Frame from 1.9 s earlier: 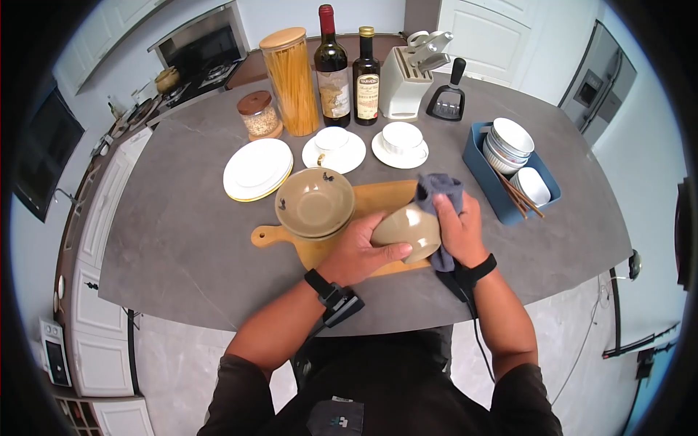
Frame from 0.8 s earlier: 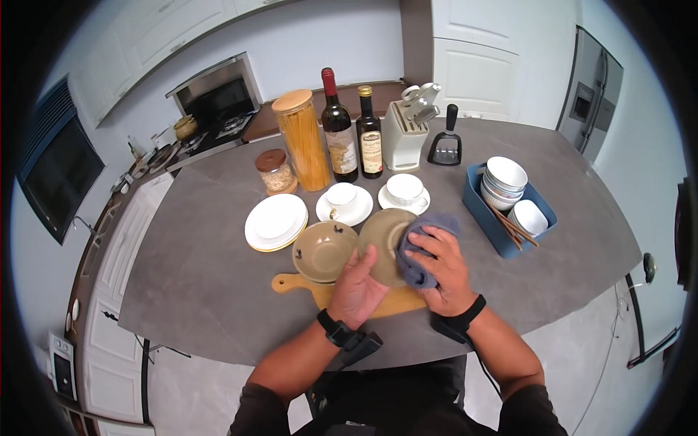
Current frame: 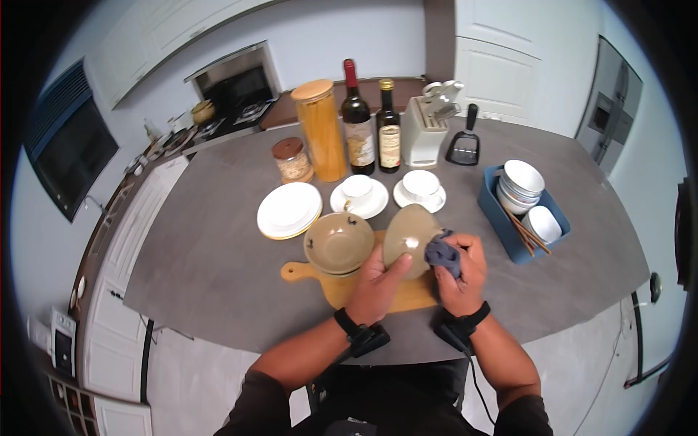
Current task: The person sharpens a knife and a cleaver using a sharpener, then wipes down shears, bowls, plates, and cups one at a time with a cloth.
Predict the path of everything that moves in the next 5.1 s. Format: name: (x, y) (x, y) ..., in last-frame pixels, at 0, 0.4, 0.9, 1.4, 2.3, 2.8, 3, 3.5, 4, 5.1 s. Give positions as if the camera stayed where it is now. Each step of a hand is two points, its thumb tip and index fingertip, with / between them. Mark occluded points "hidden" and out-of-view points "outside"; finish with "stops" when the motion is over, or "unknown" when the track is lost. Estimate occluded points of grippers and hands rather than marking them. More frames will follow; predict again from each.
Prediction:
gray-blue cloth: (443, 254) (443, 262) (444, 262) (442, 262) (436, 265) (433, 267) (433, 266) (430, 261) (429, 262) (425, 271)
tan ceramic bowl: (413, 240) (385, 231) (344, 235) (350, 235) (332, 240) (230, 215) (222, 217) (223, 210) stops
pair of stacked tan bowls: (338, 243) (338, 243) (338, 243) (338, 243) (338, 252) (236, 224) (228, 226) (228, 218) stops
left hand: (408, 255)/(413, 241) (385, 258)/(383, 241) (345, 265)/(346, 253) (348, 270)/(348, 248) (322, 252)/(325, 245) (228, 231)/(234, 229) (219, 233)/(222, 229) (219, 224)/(223, 224) (208, 230)/(215, 249) (253, 217)/(253, 233)
right hand: (438, 265)/(440, 248) (457, 254)/(454, 248) (452, 252)/(449, 243) (450, 254)/(447, 245) unknown

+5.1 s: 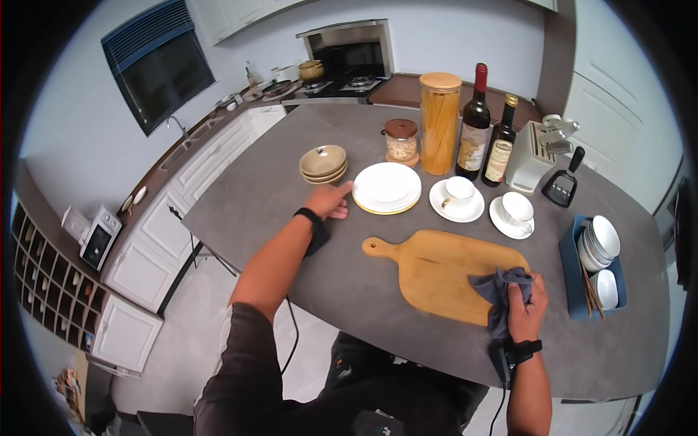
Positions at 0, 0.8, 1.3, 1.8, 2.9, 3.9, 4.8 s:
gray-blue cloth: (502, 292) (503, 291) (527, 287) (511, 278) (489, 266) (514, 284) (501, 262)
white plate: (386, 186) (377, 187) (452, 261) (472, 274) (472, 287) (474, 278) (475, 272)
left hand: (352, 183)/(345, 198) (357, 186)/(356, 189) (427, 243)/(434, 242) (453, 273)/(467, 259) (446, 278)/(463, 265) (448, 277)/(464, 257) (423, 212)/(466, 248)
right hand: (515, 284)/(515, 280) (515, 283)/(515, 278) (551, 272)/(539, 279) (522, 259)/(517, 253) (470, 300)/(469, 275) (500, 310)/(501, 289) (468, 278)/(472, 257)

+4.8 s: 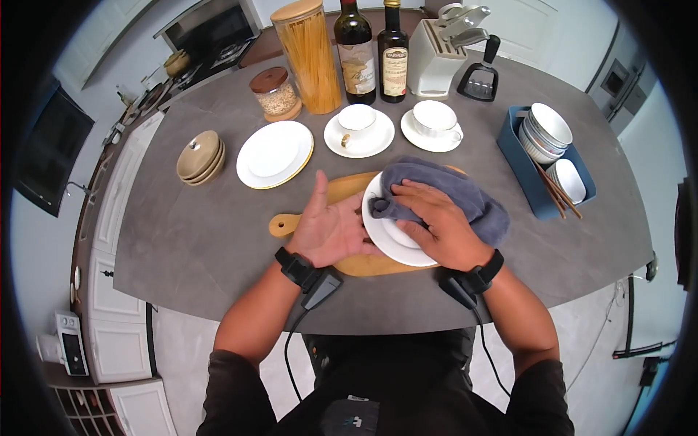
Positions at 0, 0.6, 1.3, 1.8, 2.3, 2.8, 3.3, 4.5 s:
left hand: (314, 169)/(388, 188) (313, 169)/(387, 182) (312, 169)/(385, 182) (347, 192)/(377, 182) (343, 191)/(370, 183) (270, 171)/(359, 154) (320, 200)/(399, 183) (271, 174)/(361, 162)
right hand: (403, 226)/(398, 199) (413, 220)/(410, 181) (457, 193)/(430, 160) (424, 223)/(417, 200) (424, 223)/(418, 199) (408, 224)/(406, 201) (385, 233)/(382, 224) (431, 242)/(425, 249)

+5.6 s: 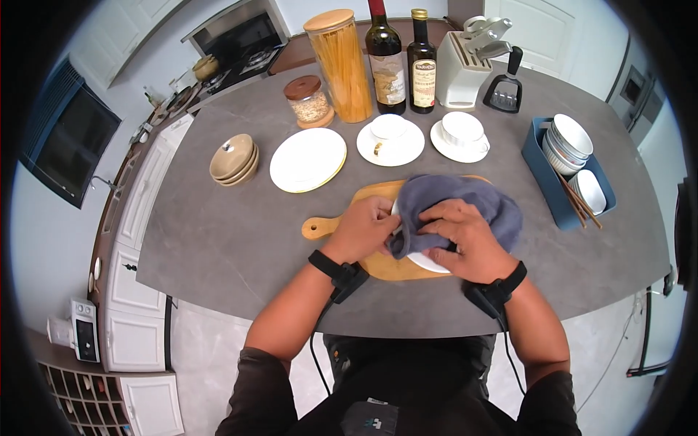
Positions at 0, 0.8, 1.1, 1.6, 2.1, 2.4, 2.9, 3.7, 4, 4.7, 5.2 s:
gray-blue cloth: (453, 209) (450, 206) (483, 171) (478, 183) (479, 184) (470, 187) (470, 187) (471, 206) (482, 208) (481, 188) (445, 227)
white plate: (435, 228) (433, 226) (428, 192) (436, 214) (434, 205) (428, 211) (426, 214) (408, 209) (409, 211) (431, 213) (400, 181)
left hand: (397, 216)/(393, 212) (395, 228)/(400, 215) (395, 214)/(398, 193) (399, 211)/(413, 213) (390, 198)/(405, 191) (387, 197)/(403, 193) (380, 191)/(389, 198) (365, 182)/(364, 204) (370, 187)/(363, 211) (387, 203)/(399, 211) (356, 184)/(366, 178)
right hand: (433, 251)/(430, 232) (430, 246)/(427, 221) (485, 198)/(484, 180) (487, 196)/(476, 181) (487, 192)/(475, 180) (477, 196)/(464, 185) (487, 194)/(465, 185) (453, 223)/(440, 226) (485, 201)/(464, 186) (490, 193)/(474, 187) (459, 218)/(440, 208)

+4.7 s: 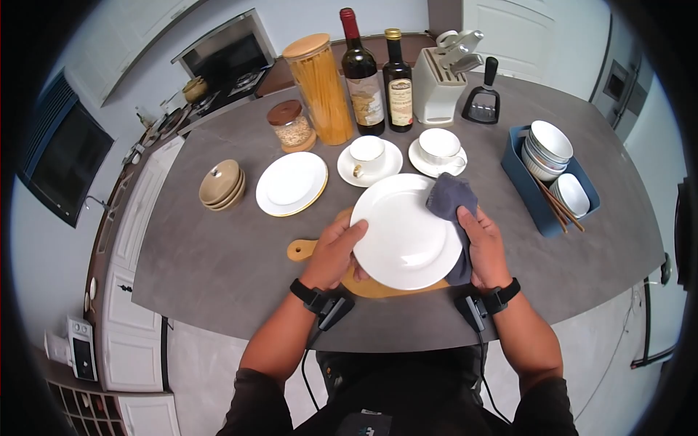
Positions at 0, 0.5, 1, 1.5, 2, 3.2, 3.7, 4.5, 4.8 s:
gray-blue cloth: (452, 205) (415, 245) (461, 209) (455, 209) (455, 209) (456, 209) (459, 210) (461, 207) (476, 196)
white plate: (407, 231) (375, 203) (371, 228) (264, 258) (235, 258) stops
white plate: (291, 183) (291, 183) (291, 183) (291, 183) (291, 183) (291, 182) (289, 185) (352, 204) (422, 254)
left hand: (363, 224)/(376, 231) (334, 208)/(344, 201) (327, 217)/(335, 223) (225, 254)/(237, 267) (204, 258)/(214, 272) (275, 198)/(263, 215) (270, 199)/(266, 213) (314, 212)/(317, 197) (391, 258)/(400, 245)
right hand: (462, 208)/(447, 204) (432, 235)/(415, 226) (468, 213)/(472, 197) (462, 218)/(465, 201) (463, 218)/(465, 202) (462, 219)/(467, 201) (462, 221)/(466, 202) (463, 214)/(467, 198) (482, 201)/(485, 188)

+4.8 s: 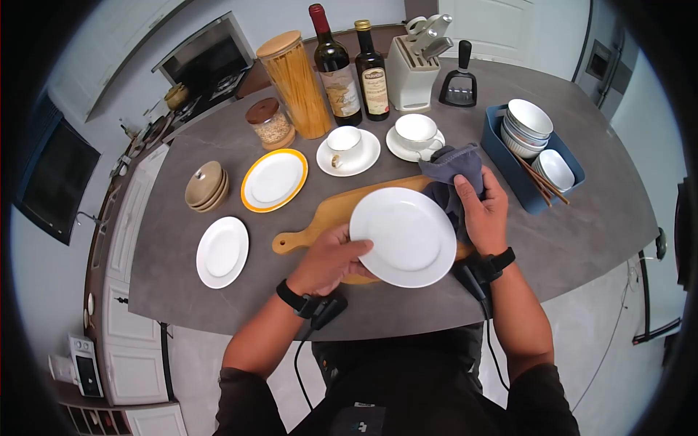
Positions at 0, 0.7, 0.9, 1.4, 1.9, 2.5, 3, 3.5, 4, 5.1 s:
gray-blue cloth: (452, 174) (406, 195) (388, 195) (400, 193) (428, 220) (393, 206) (391, 183) (387, 214) (443, 205) (434, 205)
white plate: (402, 237) (403, 222) (397, 221) (398, 224) (398, 222) (399, 220) (397, 221) (394, 220) (397, 219) (377, 185)
left hand: (370, 242)/(379, 229) (384, 242)/(390, 212) (377, 245)/(387, 220) (376, 242)/(386, 212) (376, 237)/(385, 215) (365, 230)/(380, 217) (367, 235)/(384, 218) (363, 241)/(378, 226) (370, 233)/(385, 219) (356, 216)/(364, 200)
right hand: (457, 179)/(461, 166) (400, 217)/(399, 195) (377, 236)/(370, 211) (404, 211)/(397, 194) (437, 262)/(430, 241) (387, 236)/(370, 219) (394, 193)/(393, 180) (381, 256)/(364, 235) (448, 243)/(440, 220) (433, 192)/(422, 183)

